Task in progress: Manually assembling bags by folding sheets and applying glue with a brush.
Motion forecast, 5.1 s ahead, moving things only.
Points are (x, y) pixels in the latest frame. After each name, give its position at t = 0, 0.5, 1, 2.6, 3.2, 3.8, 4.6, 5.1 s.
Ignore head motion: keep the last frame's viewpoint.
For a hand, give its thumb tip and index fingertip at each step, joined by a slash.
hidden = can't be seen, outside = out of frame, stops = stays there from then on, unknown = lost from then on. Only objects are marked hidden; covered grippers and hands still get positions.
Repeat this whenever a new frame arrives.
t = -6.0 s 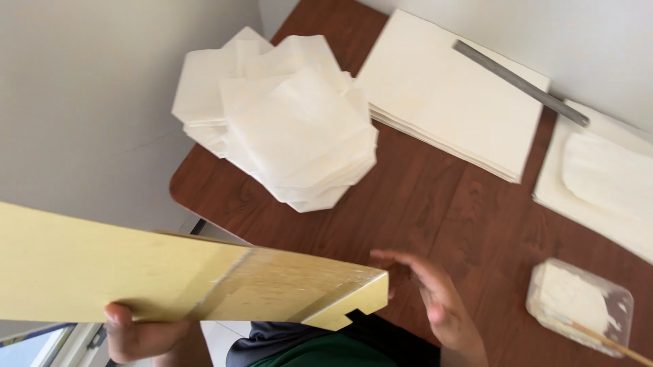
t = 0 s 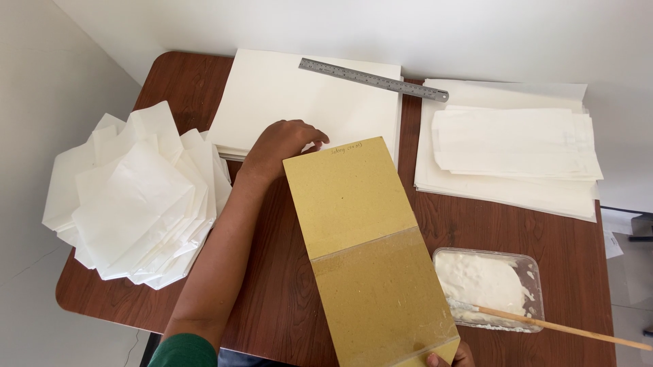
yellow cardboard template: hidden hidden (370, 247) (426, 238) (480, 281) (434, 291) (342, 217) (335, 217)
white paper sheet: (309, 104) (308, 104) (308, 105) hidden (273, 284) (305, 290) (281, 275) (281, 275)

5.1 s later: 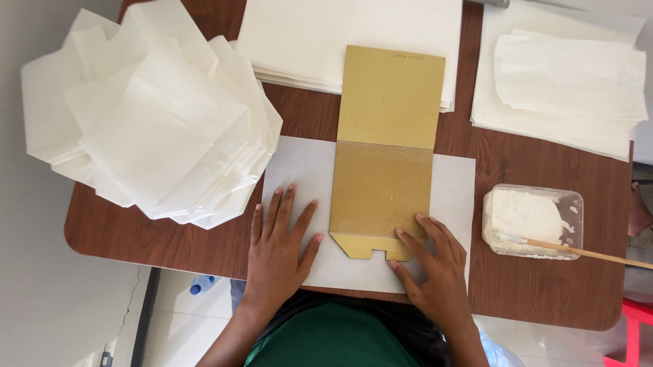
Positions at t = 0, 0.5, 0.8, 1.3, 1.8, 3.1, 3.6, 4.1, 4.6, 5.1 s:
yellow cardboard template: (386, 153) (388, 149) (390, 147) (397, 143) stops
white paper sheet: (322, 212) (322, 212) (322, 212) (322, 212) (322, 212) (322, 212) (320, 215) (342, 223) (384, 216) (388, 218)
left hand: (319, 234)/(316, 202) (319, 231)/(311, 195) (320, 231)/(310, 193) (321, 230)/(311, 194) (320, 229)/(311, 194) (291, 241)/(273, 215) (284, 262)/(259, 231) (342, 276)/(346, 264) (391, 282)/(399, 282) (368, 281)/(378, 278)

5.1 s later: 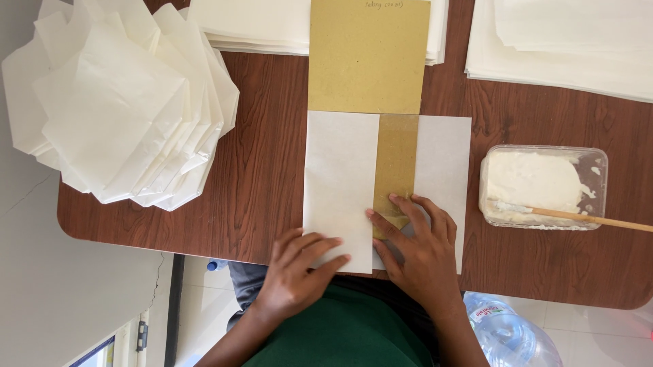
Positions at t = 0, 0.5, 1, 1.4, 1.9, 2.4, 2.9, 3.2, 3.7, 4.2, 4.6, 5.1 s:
left hand: (338, 260)/(346, 257) (324, 259)/(320, 230) (346, 233)/(360, 167) (348, 250)/(370, 180) (345, 257)/(370, 184) (344, 211)/(365, 181) (349, 191)/(373, 136) (346, 178)/(374, 137) (351, 186)/(370, 124) (342, 190)/(363, 134) (345, 193)/(365, 134) (346, 196)/(366, 117)
right hand: (376, 236)/(370, 213) (376, 237)/(370, 213) (375, 238)/(379, 202) (373, 241)/(386, 199) (371, 241)/(385, 201) (371, 238)/(381, 206) (376, 208)/(367, 194) (304, 259)/(298, 211) (305, 335)/(281, 273) (412, 236)/(449, 216) (412, 238)/(458, 207) (375, 253)/(367, 235)

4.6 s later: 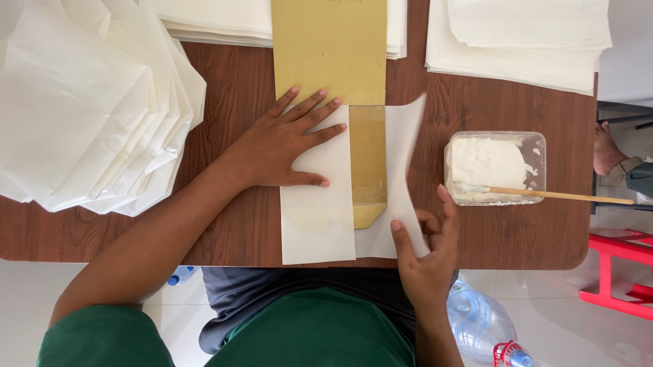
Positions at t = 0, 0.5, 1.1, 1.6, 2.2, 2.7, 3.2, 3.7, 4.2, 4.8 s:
white paper sheet: (343, 183) (334, 184) (331, 184) (333, 183) (323, 181) stops
left hand: (328, 185)/(345, 126) (330, 188)/(346, 108) (328, 186)/(339, 126) (324, 185)/(334, 131) (343, 162)/(333, 131) (347, 161)/(330, 125) (342, 154)/(345, 119) (331, 147)/(346, 121) (329, 146)/(344, 121) (325, 139)/(341, 115)
right hand: (397, 223)/(437, 190) (362, 241)/(354, 225) (370, 169)/(367, 147) (364, 170)/(360, 136) (342, 209)/(346, 160) (339, 294)/(327, 249) (357, 154)/(372, 112) (320, 298)/(311, 243) (347, 154)/(365, 109) (330, 300)/(308, 262)

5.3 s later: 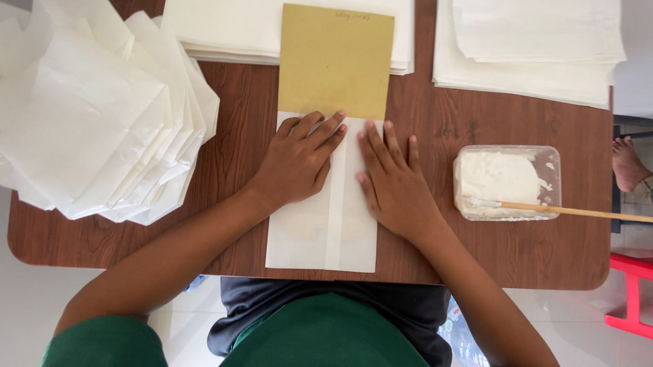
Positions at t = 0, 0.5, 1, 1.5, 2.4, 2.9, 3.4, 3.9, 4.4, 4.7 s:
white paper sheet: (328, 194) (328, 194) (328, 194) (325, 195) (343, 197) stops
wooden glue brush: (563, 210) (563, 210) (563, 210) (563, 210) (563, 210) (567, 207) outside (652, 240) (637, 245) (624, 220)
left hand: (327, 152)/(343, 129) (324, 152)/(342, 130) (324, 149)/(343, 132) (315, 149)/(340, 120) (321, 154)/(331, 138) (329, 162)/(339, 137) (336, 152)/(348, 135) (333, 151)/(345, 136) (332, 152)/(342, 135) (342, 170)/(340, 135)
right hand: (360, 176)/(361, 134) (341, 302)/(321, 270) (342, 215)/(338, 172) (338, 278)/(343, 263) (527, 244)/(519, 239) (611, 194)/(586, 205) outside outside/(641, 221) outside/(649, 234) outside

